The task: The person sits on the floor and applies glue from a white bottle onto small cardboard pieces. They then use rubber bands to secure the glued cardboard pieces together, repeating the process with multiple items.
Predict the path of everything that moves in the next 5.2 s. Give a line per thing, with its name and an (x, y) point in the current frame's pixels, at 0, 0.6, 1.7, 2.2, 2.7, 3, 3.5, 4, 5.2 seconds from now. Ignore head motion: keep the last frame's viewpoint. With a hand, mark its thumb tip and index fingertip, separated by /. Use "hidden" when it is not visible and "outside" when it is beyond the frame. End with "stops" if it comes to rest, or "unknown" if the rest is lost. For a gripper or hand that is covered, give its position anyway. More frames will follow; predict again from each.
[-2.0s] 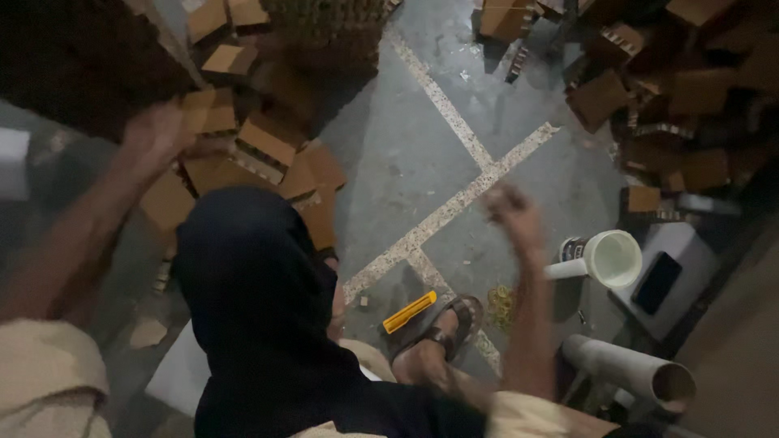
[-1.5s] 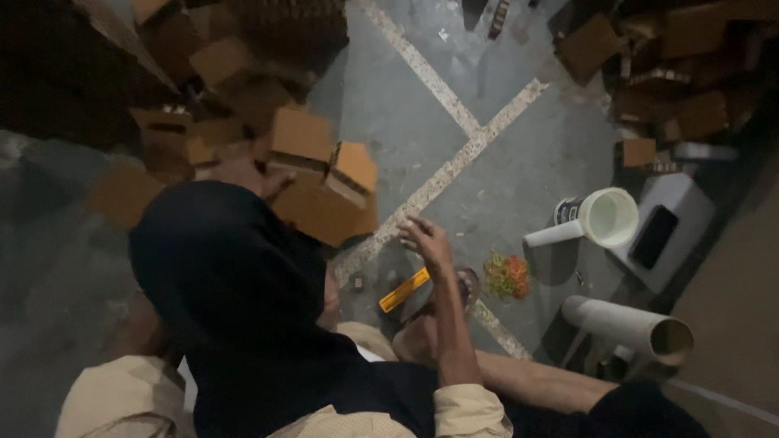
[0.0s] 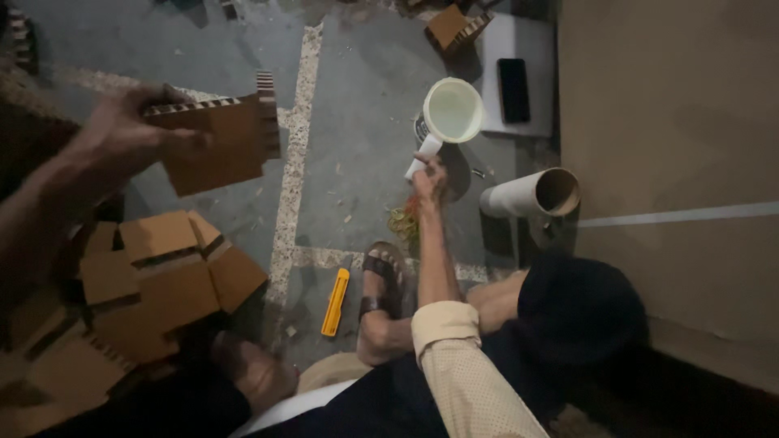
white foam glue applicator: (422, 158) (502, 95) (482, 109) (398, 166) (358, 147) (344, 157) (371, 224) (332, 181) (367, 181)
notched honeycomb cardboard piece: (222, 140) (334, 151) (341, 170) (345, 171) (350, 176) (346, 178) (337, 168) (332, 173) (380, 162)
left hand: (207, 141)/(193, 114) (292, 146)/(311, 137) (317, 181)/(322, 164) (314, 191)/(320, 163) (310, 206)/(315, 169) (305, 212)/(308, 173) (284, 208)/(296, 177) (277, 212)/(291, 176) (338, 201)/(325, 192)
right hand: (419, 173)/(417, 154) (494, 95)/(504, 94) (484, 108)/(486, 115) (399, 172)/(408, 155) (351, 150)/(376, 141) (339, 160)/(355, 148) (367, 224)/(377, 215) (333, 184)/(342, 173) (354, 177)/(374, 166)

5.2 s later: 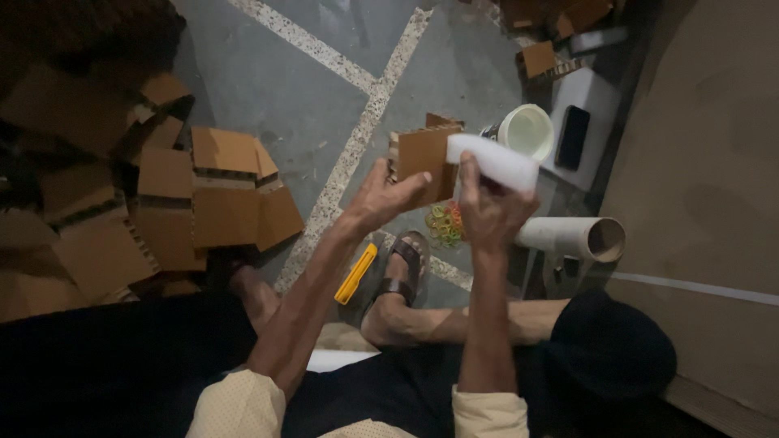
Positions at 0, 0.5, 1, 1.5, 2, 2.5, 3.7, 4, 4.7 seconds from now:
white foam glue applicator: (493, 162) (481, 176) (505, 153) (488, 202) (440, 240) (443, 241) (536, 129) (579, 115) (467, 200)
notched honeycomb cardboard piece: (425, 158) (420, 163) (419, 166) (409, 154) (396, 159) (430, 80) stops
notched honeycomb cardboard piece: (225, 186) (225, 186) (225, 186) (225, 186) (225, 186) (225, 186) (347, 167) (368, 167) (377, 168)
left hand: (425, 176)/(401, 167) (420, 177)/(403, 171) (418, 176)/(410, 178) (407, 164)/(408, 164) (395, 159)/(396, 141) (291, 166)/(214, 139) (313, 154)/(314, 140) (324, 161)/(342, 151) (356, 188)/(366, 178)
right hand: (466, 157)/(482, 152) (454, 176)/(462, 171) (473, 155)/(488, 148) (458, 203)/(475, 194) (424, 239)/(432, 231) (424, 242)/(440, 236) (527, 135)/(542, 134) (563, 122)/(563, 129) (450, 203)/(460, 196)

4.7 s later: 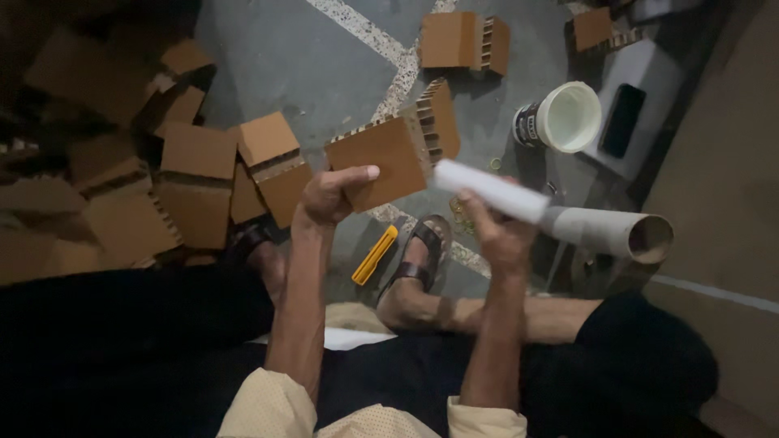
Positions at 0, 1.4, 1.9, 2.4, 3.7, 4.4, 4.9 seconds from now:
white foam glue applicator: (492, 191) (467, 235) (468, 163) (474, 236) (499, 201) (572, 117) (590, 129)
notched honeycomb cardboard piece: (394, 148) (397, 162) (409, 177) (407, 166) (362, 48) stops
notched honeycomb cardboard piece: (278, 167) (278, 167) (278, 167) (278, 167) (278, 167) (291, 174) (334, 142)
left hand: (369, 172)/(381, 160) (389, 185)/(395, 156) (408, 194)/(407, 159) (401, 188)/(405, 168) (307, 193)/(239, 172) (291, 190)/(252, 175) (318, 165)/(305, 133)
right hand: (472, 194)/(484, 185) (441, 229)/(458, 217) (442, 163)/(461, 154) (445, 230)/(477, 215) (481, 201)/(501, 192) (566, 123)/(582, 122) (595, 127)/(593, 128)

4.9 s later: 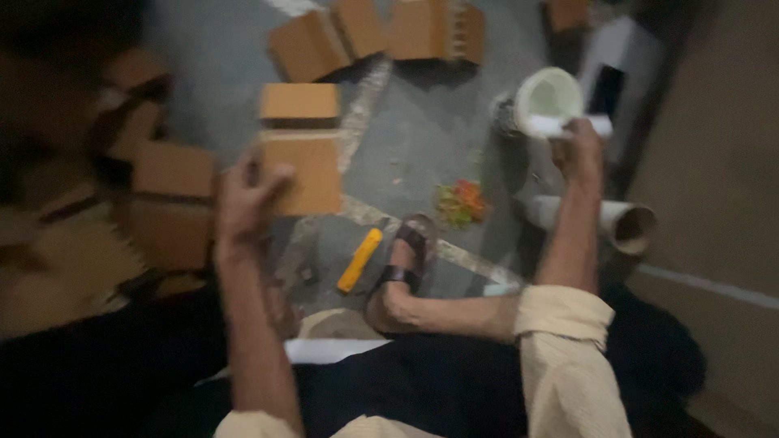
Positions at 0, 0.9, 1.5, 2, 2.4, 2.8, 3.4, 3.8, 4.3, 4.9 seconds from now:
white foam glue applicator: (567, 125) (427, 213) (440, 159) (440, 232) (482, 247) (441, 240) (442, 164) (439, 244) (451, 194) (459, 220)
notched honeycomb cardboard piece: (301, 148) (334, 188) (364, 199) (364, 185) (365, 169) (375, 175) (386, 192) (378, 176) (385, 177) (392, 178)
left hand: (287, 172)/(274, 138) (319, 195)/(326, 152) (349, 211)/(361, 183) (337, 206)/(347, 181) (336, 189)/(349, 167) (368, 192)/(374, 170) (386, 200)/(372, 171) (375, 194)/(373, 170) (376, 195)/(374, 170) (378, 202)/(382, 179)
right hand: (572, 124)/(570, 124) (413, 214)/(421, 210) (415, 165)/(432, 156) (420, 236)/(431, 226) (451, 248)/(474, 233) (415, 233)/(433, 221) (414, 165)/(439, 157) (418, 244)/(431, 230) (419, 202)/(438, 186) (429, 223)/(437, 215)

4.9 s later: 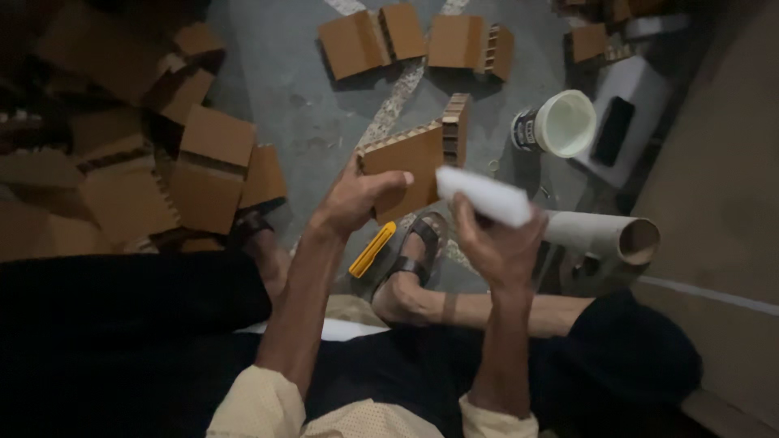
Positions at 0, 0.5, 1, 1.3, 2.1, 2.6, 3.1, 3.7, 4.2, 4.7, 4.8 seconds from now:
white foam glue applicator: (484, 196) (500, 182) (490, 249) (456, 226) (430, 207) (566, 146) (574, 102) (599, 113) (568, 131) (479, 185) (484, 170)
notched honeycomb cardboard piece: (414, 162) (417, 164) (360, 145) (320, 20) outside stops
notched honeycomb cardboard piece: (211, 168) (211, 168) (211, 168) (211, 168) (210, 160) (213, 161) (307, 115) (379, 95) (413, 129) (419, 135) (415, 149)
left hand: (407, 175)/(410, 157) (405, 181)/(404, 153) (354, 139)/(349, 130) (294, 29)/(285, 33) (255, 169)/(265, 182) (195, 197)/(206, 193) (282, 146)/(245, 145) (340, 142)/(340, 124) (366, 150)/(375, 136) (387, 162)/(399, 140) (393, 171)/(401, 147)
right hand: (456, 197)/(462, 191) (468, 189)/(481, 183) (467, 260)/(478, 252) (439, 236)/(448, 228) (413, 217)/(421, 210) (544, 143)/(567, 145) (574, 107)/(585, 106) (598, 109)/(593, 115) (565, 142)/(563, 136) (451, 183)/(470, 172) (451, 166)/(473, 158)

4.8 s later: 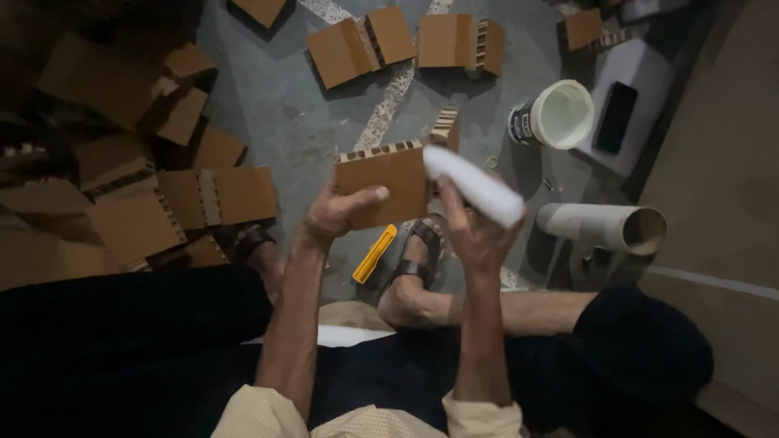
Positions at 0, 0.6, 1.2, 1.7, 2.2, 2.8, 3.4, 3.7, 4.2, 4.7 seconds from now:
white foam glue applicator: (473, 186) (470, 221) (480, 233) (469, 199) (472, 177) (484, 151) (495, 173) (465, 220) (466, 203) (450, 239)
notched honeycomb cardboard piece: (396, 176) (390, 174) (395, 166) (399, 179) (400, 176) (401, 177) (401, 179) (400, 174) (394, 170) (394, 32)
left hand: (381, 191)/(389, 165) (374, 187)/(380, 162) (394, 169)/(399, 149) (410, 180)/(408, 173) (409, 180)/(406, 174) (406, 180)/(407, 167) (405, 184)/(408, 172) (401, 179)/(405, 164) (395, 176)/(395, 163) (392, 40)/(387, 35)
right hand: (440, 184)/(461, 174) (444, 223)/(451, 214) (451, 229)/(470, 219) (442, 193)/(464, 187) (447, 189)/(454, 184) (455, 171)/(469, 159) (460, 181)/(479, 174) (439, 217)/(469, 205) (440, 209)/(454, 199) (434, 248)/(448, 242)

